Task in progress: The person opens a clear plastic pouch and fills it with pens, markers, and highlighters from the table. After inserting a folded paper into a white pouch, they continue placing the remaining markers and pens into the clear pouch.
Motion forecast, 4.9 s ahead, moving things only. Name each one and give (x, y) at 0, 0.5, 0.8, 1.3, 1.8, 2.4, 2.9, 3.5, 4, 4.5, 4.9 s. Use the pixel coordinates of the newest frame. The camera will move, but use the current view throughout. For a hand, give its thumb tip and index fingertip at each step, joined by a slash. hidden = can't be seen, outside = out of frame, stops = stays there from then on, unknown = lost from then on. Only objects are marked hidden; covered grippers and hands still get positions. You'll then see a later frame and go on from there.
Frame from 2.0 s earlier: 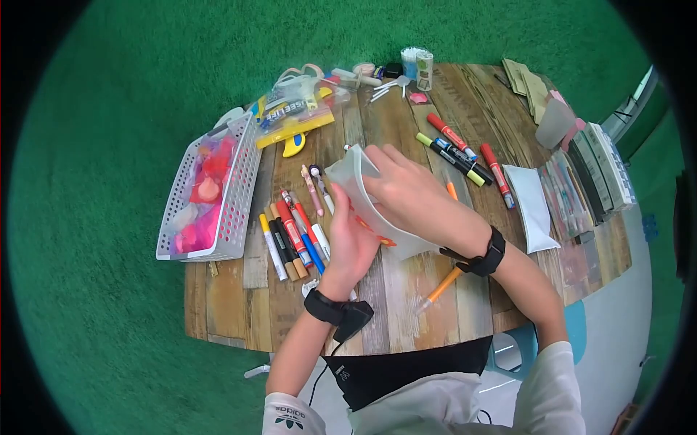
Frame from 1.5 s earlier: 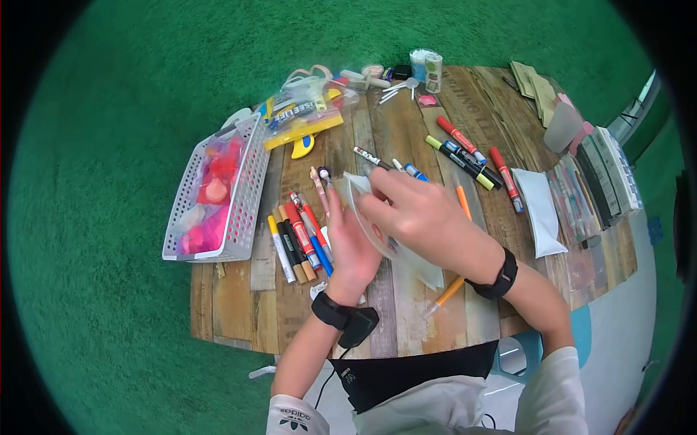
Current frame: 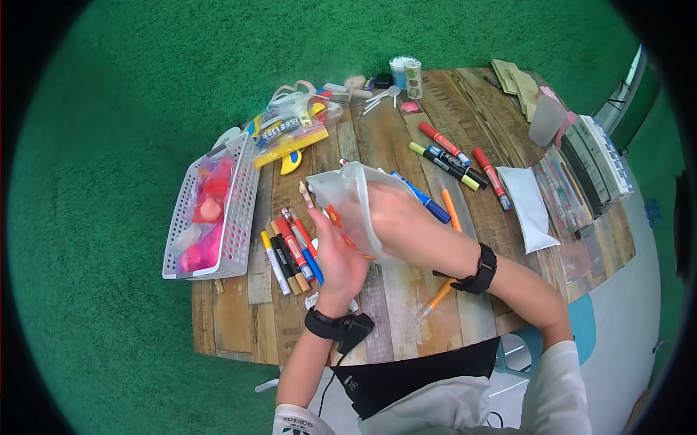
clear pouch with red flowers: (354, 209) (348, 230) (322, 279) (346, 349) (339, 351) (310, 364) (291, 365) (307, 362) (365, 345) (375, 346) (349, 350)
pair of black markers with tan caps: (286, 259) (286, 259) (286, 259) (286, 259) (286, 259) (292, 271) (298, 263) (282, 209) (422, 283) (393, 324) (362, 343)
left hand: (309, 209)/(347, 185) (300, 222)/(328, 198) (277, 276)/(294, 251) (308, 367)/(323, 325) (319, 366)/(344, 332) (269, 371)/(291, 346) (255, 374)/(270, 350) (264, 372)/(281, 347) (308, 350)/(336, 321) (328, 349)/(350, 320) (317, 350)/(335, 317)
right hand: (359, 232)/(348, 211) (409, 157)/(419, 161) (417, 247)/(407, 233) (379, 364)/(352, 348) (367, 377)/(347, 365) (269, 266)/(283, 261) (277, 257)/(283, 247) (248, 225)/(274, 222) (393, 353)/(418, 321) (382, 369)/(422, 343) (369, 370)/(376, 348)

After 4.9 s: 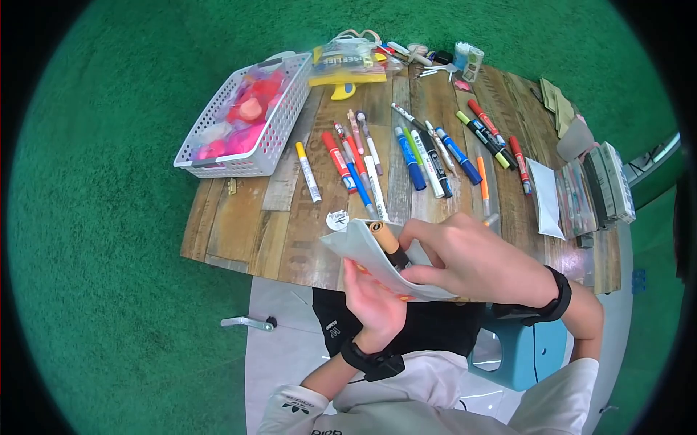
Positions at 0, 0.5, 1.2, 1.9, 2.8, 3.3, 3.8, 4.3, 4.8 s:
clear pouch with red flowers: (381, 261) (390, 258) (397, 256) (405, 237) (406, 251) (405, 244) (403, 252) (407, 259) (393, 240)
left hand: (337, 262)/(365, 232) (366, 270)/(389, 244) (368, 262)/(402, 238) (370, 249)/(394, 215) (348, 252)/(379, 216) (358, 238)/(391, 218) (354, 247)/(386, 216) (361, 246)/(399, 219) (338, 243)/(367, 213)
right hand: (411, 276)/(420, 255) (407, 270)/(408, 256) (409, 272)/(416, 261) (433, 256)/(421, 241) (417, 277)/(414, 264) (413, 254)/(418, 244) (413, 267)/(414, 256) (423, 279)/(419, 269) (427, 263)/(423, 253)

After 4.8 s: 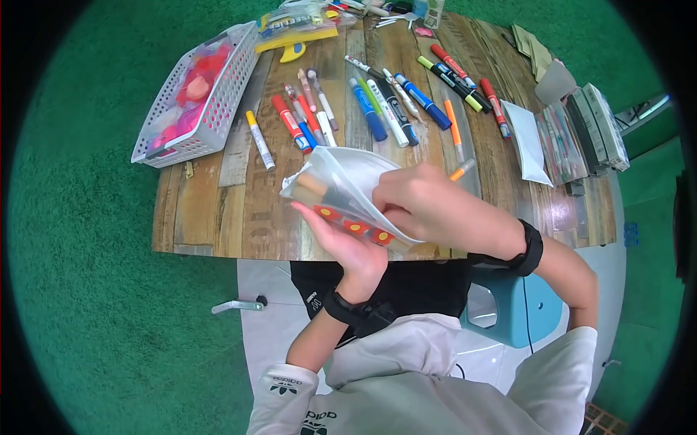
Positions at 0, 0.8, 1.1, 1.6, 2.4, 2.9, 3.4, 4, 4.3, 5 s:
clear pouch with red flowers: (348, 198) (366, 179) (359, 186) (356, 188) (352, 187) (357, 189) (300, 156) (337, 131) (300, 98) (293, 186)
pair of black markers with tan caps: (343, 212) (355, 178) (351, 196) (347, 196) (346, 198) (348, 205) (288, 174) (331, 143) (338, 107) (340, 116)
black highlighter with yellow-green caps: (451, 83) (451, 83) (451, 83) (447, 77) (393, 104) (381, 162) (441, 116) (463, 122) (463, 122) (460, 115)
left hand: (287, 209)/(320, 172) (335, 193)/(350, 171) (333, 195)/(346, 172) (307, 189)/(344, 166) (302, 192)/(329, 166) (313, 193)/(333, 170) (260, 162)/(272, 147) (316, 103)/(309, 114) (288, 67)/(279, 82) (255, 182)/(256, 161)
right hand: (390, 220)/(384, 209) (377, 197)/(391, 182) (381, 183)/(386, 180) (450, 93)/(457, 88) (410, 114)/(422, 114) (407, 174)/(414, 163) (450, 130)/(464, 127) (465, 125)/(479, 134) (463, 114)/(479, 118) (383, 176)/(378, 161)

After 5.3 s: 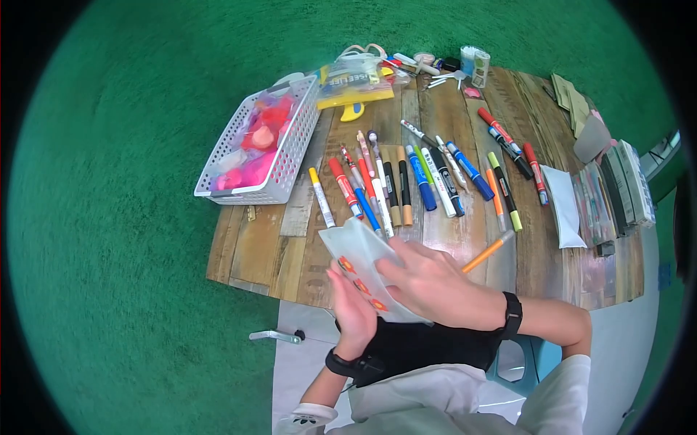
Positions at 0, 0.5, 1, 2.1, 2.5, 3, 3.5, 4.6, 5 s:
clear pouch with red flowers: (368, 272) (376, 285) (316, 271) (322, 275) (323, 275) (324, 275) (326, 275) (329, 266) (331, 259)
white marker: (383, 210) (383, 210) (383, 210) (383, 210) (383, 210) (383, 210) (383, 210) (381, 240) (377, 253)
blue and red pens with clear caps: (367, 201) (367, 201) (360, 191) (366, 158) (370, 134) (365, 151) (343, 162) (316, 131) (331, 252)
pink character pen: (366, 154) (366, 154) (366, 154) (366, 154) (366, 154) (365, 158) (341, 164) (311, 146) (316, 252)
red patterned pen: (351, 166) (351, 166) (351, 166) (351, 166) (351, 166) (351, 166) (345, 168) (315, 148) (318, 251)
left hand: (327, 270)/(348, 246) (339, 276)/(366, 251) (283, 272)/(299, 244) (288, 272)/(308, 247) (289, 272)/(309, 248) (290, 271)/(310, 249) (289, 273)/(311, 249) (288, 272)/(306, 245) (287, 268)/(305, 235)
right hand: (387, 299)/(384, 274) (384, 293)/(370, 259) (364, 202)/(364, 192) (361, 157)/(378, 157) (362, 126)/(377, 133) (361, 153)/(370, 149) (335, 170)/(349, 160) (305, 147)/(327, 146) (334, 275)/(343, 258)

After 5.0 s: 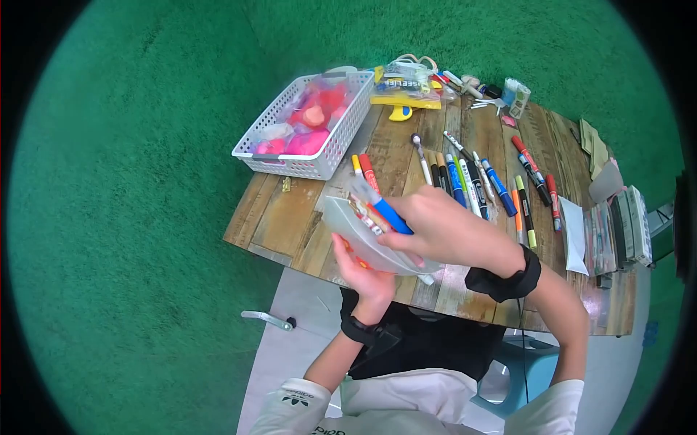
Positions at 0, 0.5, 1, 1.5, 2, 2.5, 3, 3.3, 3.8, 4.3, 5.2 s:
clear pouch with red flowers: (372, 237) (379, 233) (386, 232) (402, 234) (345, 247) (350, 244) (359, 245) stops
black highlighter with yellow-green caps: (526, 210) (526, 210) (526, 210) (526, 210) (526, 210) (526, 210) (522, 212) (523, 217) (532, 190) (422, 243) (490, 171)
orange pen with clear cap: hidden hidden hidden hidden (493, 268) (532, 209) (529, 205) (523, 205) (529, 189) (415, 244) (485, 172)
white marker: (425, 277) (425, 277) (425, 277) (425, 277) (425, 277) (425, 277) (425, 277) (425, 277) (425, 277) (415, 230) (484, 156)
blue and red pens with clear caps: (394, 220) (389, 222) (399, 246) (411, 249) (348, 251) (354, 249) (360, 251) stops
pink character pen: (376, 220) hidden hidden hidden (354, 244) (359, 244) (366, 245) (366, 244) (367, 244) hidden hidden
left hand: (329, 237)/(351, 210) (340, 233)/(362, 208) (366, 226)/(388, 212) (387, 227)/(400, 212) (320, 234)/(340, 223) (326, 230)/(346, 220) (326, 236)/(347, 220) (328, 234)/(349, 218) (328, 236)/(347, 221) (328, 237)/(351, 222) (332, 229)/(356, 220)
right hand: (388, 244)/(396, 232) (394, 227)/(398, 214) (394, 231)/(387, 220) (408, 222)/(411, 218) (513, 265)/(506, 255) (533, 220)/(540, 217) (512, 208)/(528, 219) (514, 215)/(529, 214) (525, 198)/(525, 194) (412, 255)/(420, 237) (486, 181)/(492, 172)

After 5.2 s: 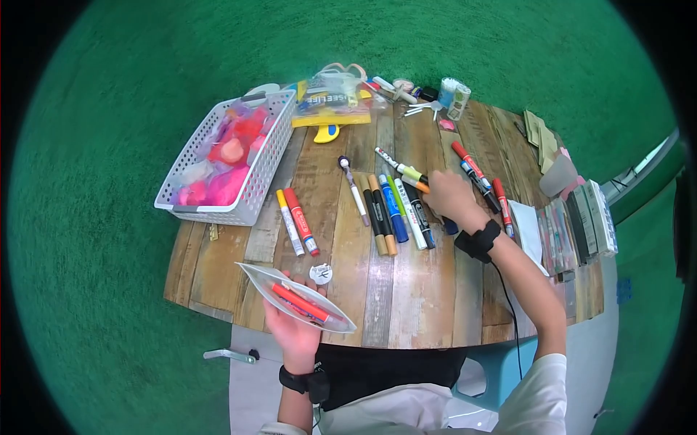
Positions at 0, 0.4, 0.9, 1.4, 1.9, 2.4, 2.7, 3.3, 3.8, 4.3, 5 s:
clear pouch with red flowers: (296, 298) (300, 298) (304, 296) (308, 295) (307, 293) (323, 287) (329, 288) (346, 296) (367, 293) (362, 290) (350, 291)
black highlighter with yellow-green caps: (430, 184) (420, 143) (393, 148) (356, 147) (336, 139) (357, 236) (371, 258) (382, 267) (382, 243) (367, 258) (371, 279)
orange pen with clear cap: (425, 188) (417, 150) (386, 154) (349, 153) (332, 150) (351, 253) (372, 275) (385, 286) (390, 259) (386, 263) (380, 293)
white marker: (423, 178) (414, 137) (385, 145) (347, 140) (322, 130) (328, 219) (337, 246) (350, 246) (347, 227) (341, 237) (333, 266)
blue and red pens with clear caps: (300, 304) (301, 304) (304, 304) (308, 303) (307, 300) (321, 292) (335, 302) (360, 310) (376, 306) (370, 307) (358, 305)
white pen with purple ball top: (354, 190) (354, 190) (354, 190) (354, 192) (331, 177) (308, 251) (331, 275) (347, 289) (362, 283) (351, 279) (339, 284)
black and white patterned pen: (390, 161) (390, 161) hidden hidden hidden (309, 257) (320, 264) (341, 277) (356, 285) (344, 280) (329, 292)
thick blue marker: (448, 221) (453, 192) (463, 188) (470, 185) stops
left hand: (263, 286)/(287, 271) (265, 286)/(288, 273) (268, 287)/(290, 272) (272, 288)/(291, 274) (267, 291)/(286, 274) (279, 283)/(294, 261) (290, 291)/(304, 269) (332, 295)/(336, 269) (358, 295)/(356, 269) (347, 287)/(350, 264) (326, 289)/(336, 265)
right hand: (427, 198)/(433, 187) (414, 166)/(423, 167) (387, 164)/(394, 150) (346, 167)/(357, 162) (319, 170)/(329, 159) (311, 269)/(308, 237) (346, 284)/(352, 262) (368, 295)/(367, 265) (363, 267)/(369, 250) (367, 270)/(366, 252) (374, 285)/(371, 273)

